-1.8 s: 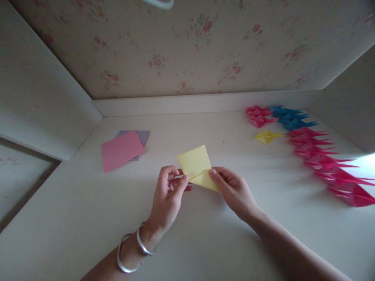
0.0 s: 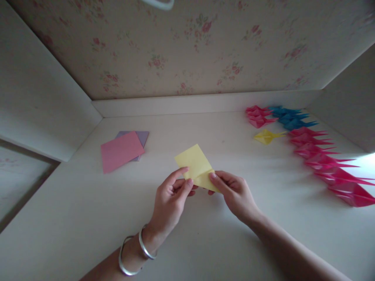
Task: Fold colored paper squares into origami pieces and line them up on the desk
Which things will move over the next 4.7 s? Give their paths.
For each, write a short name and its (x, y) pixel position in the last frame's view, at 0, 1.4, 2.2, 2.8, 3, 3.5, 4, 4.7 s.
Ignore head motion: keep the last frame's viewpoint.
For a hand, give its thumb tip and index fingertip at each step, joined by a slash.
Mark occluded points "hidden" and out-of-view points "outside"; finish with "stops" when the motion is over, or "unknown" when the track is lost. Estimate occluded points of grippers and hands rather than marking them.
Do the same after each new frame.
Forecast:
pale yellow origami paper: (196, 165) (196, 165) (199, 174) stops
left hand: (193, 180)/(189, 168) (190, 175)/(196, 177) (192, 179)/(189, 178) (193, 177)/(193, 173) (198, 180)/(197, 176) (201, 183)/(204, 180) (199, 182)/(202, 179) (199, 182)/(198, 180)
right hand: (210, 174)/(202, 181) (211, 173)/(210, 162) (206, 194)/(201, 189) (203, 194)/(200, 189) (208, 184)/(205, 184) (212, 176)/(210, 181) stops

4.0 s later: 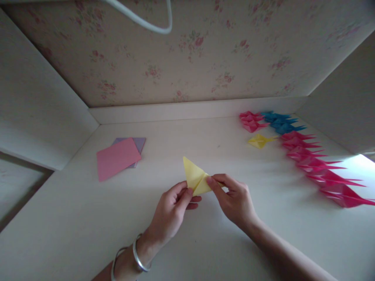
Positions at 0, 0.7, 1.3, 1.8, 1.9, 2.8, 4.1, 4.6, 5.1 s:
left hand: (195, 188)/(199, 185) (195, 187)/(195, 185) (198, 196)/(200, 193) (195, 193)/(197, 192) (195, 193)/(198, 192) (194, 191)/(194, 189) (195, 191)/(190, 177) (194, 189)/(196, 187) (194, 188)/(194, 189)

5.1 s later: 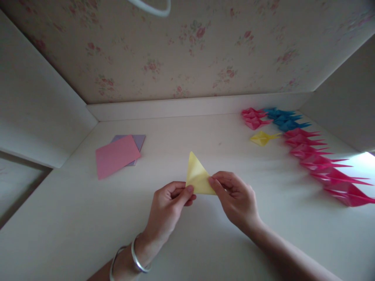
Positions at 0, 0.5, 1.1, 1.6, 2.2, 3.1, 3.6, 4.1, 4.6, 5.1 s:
pale yellow origami paper: (198, 176) (200, 175) (198, 180) (198, 180) (202, 183) (184, 167) (195, 177) (204, 185) (208, 191) (210, 200)
left hand: (194, 186)/(195, 188) (194, 187)/(197, 184) (198, 189)/(200, 195) (200, 192)/(204, 197) (200, 193)/(201, 205) (184, 176)/(184, 182) (199, 188)/(198, 190) (201, 191)/(198, 201) (196, 192)/(200, 210) (197, 196)/(200, 213)
right hand: (211, 180)/(210, 183) (213, 176)/(213, 177) (210, 180)/(211, 179) (207, 182)/(207, 176) (198, 203)/(198, 191) (217, 168)/(214, 170) (202, 183)/(197, 199) (226, 165)/(216, 172) (220, 190)/(206, 191) (225, 205)/(205, 198)

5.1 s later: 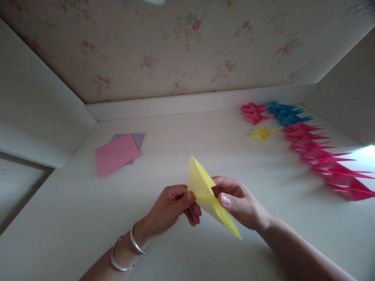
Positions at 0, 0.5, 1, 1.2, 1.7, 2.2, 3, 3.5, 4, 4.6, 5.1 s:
pale yellow origami paper: (207, 197) (208, 204) (210, 203) (210, 202) (204, 189) (209, 193) (215, 204) (213, 202) (201, 196) (201, 198) (189, 195)
left hand: (194, 193)/(198, 209) (194, 197)/(200, 212) (199, 198)/(201, 212) (199, 198)/(201, 216) (194, 182)/(199, 188) (193, 182)/(197, 184) (198, 185)/(202, 188) (198, 186)/(201, 184) (192, 180)/(192, 177) (192, 181)/(193, 182) (180, 173)/(180, 176)
right hand: (221, 201)/(201, 195) (224, 198)/(201, 199) (218, 200)/(200, 197) (218, 196)/(201, 199) (209, 189)/(206, 169) (216, 187)/(206, 170) (213, 191)/(213, 172) (217, 191)/(213, 176) (212, 187)/(204, 175) (205, 184)/(203, 174) (202, 187)/(197, 194)

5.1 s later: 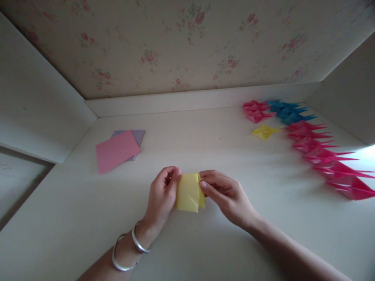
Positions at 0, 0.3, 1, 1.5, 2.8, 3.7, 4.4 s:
pale yellow origami paper: (189, 192) (186, 196) (198, 195) (197, 199) (198, 182) (202, 190) (201, 184)
left hand: (181, 170)/(181, 173) (179, 170)/(179, 171) (188, 174)/(194, 175) (192, 180)/(194, 179) (200, 183)/(207, 195) (202, 190)/(198, 203) (201, 187)/(199, 200)
right hand: (202, 184)/(198, 190) (196, 191)/(194, 191) (204, 175)/(198, 183) (197, 184)/(196, 189) (206, 170)/(203, 174) (206, 171)/(204, 182) (204, 170)/(206, 184)

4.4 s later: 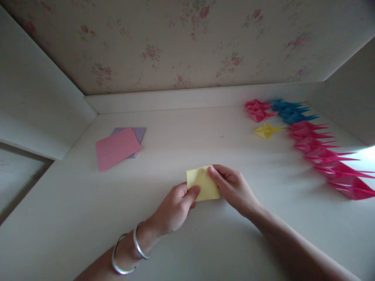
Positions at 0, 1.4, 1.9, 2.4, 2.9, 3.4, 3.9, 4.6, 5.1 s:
pale yellow origami paper: (203, 183) (193, 188) (200, 181) (201, 179) (200, 179) (203, 180) (204, 183) (200, 178) (200, 178)
left hand: (203, 185)/(201, 198) (184, 171)/(187, 167) (189, 187)/(190, 170) (193, 188)/(190, 169) (191, 180)/(191, 173) (196, 189)/(194, 175) (203, 197)/(201, 183) (197, 196)/(205, 183) (198, 194)/(206, 185)
right hand: (207, 168)/(208, 183) (205, 178)/(198, 174) (212, 170)/(207, 171) (215, 171)/(209, 171) (210, 192)/(207, 173) (213, 185)/(209, 175) (212, 186)/(210, 181) (204, 195)/(204, 195) (204, 201)/(203, 191)

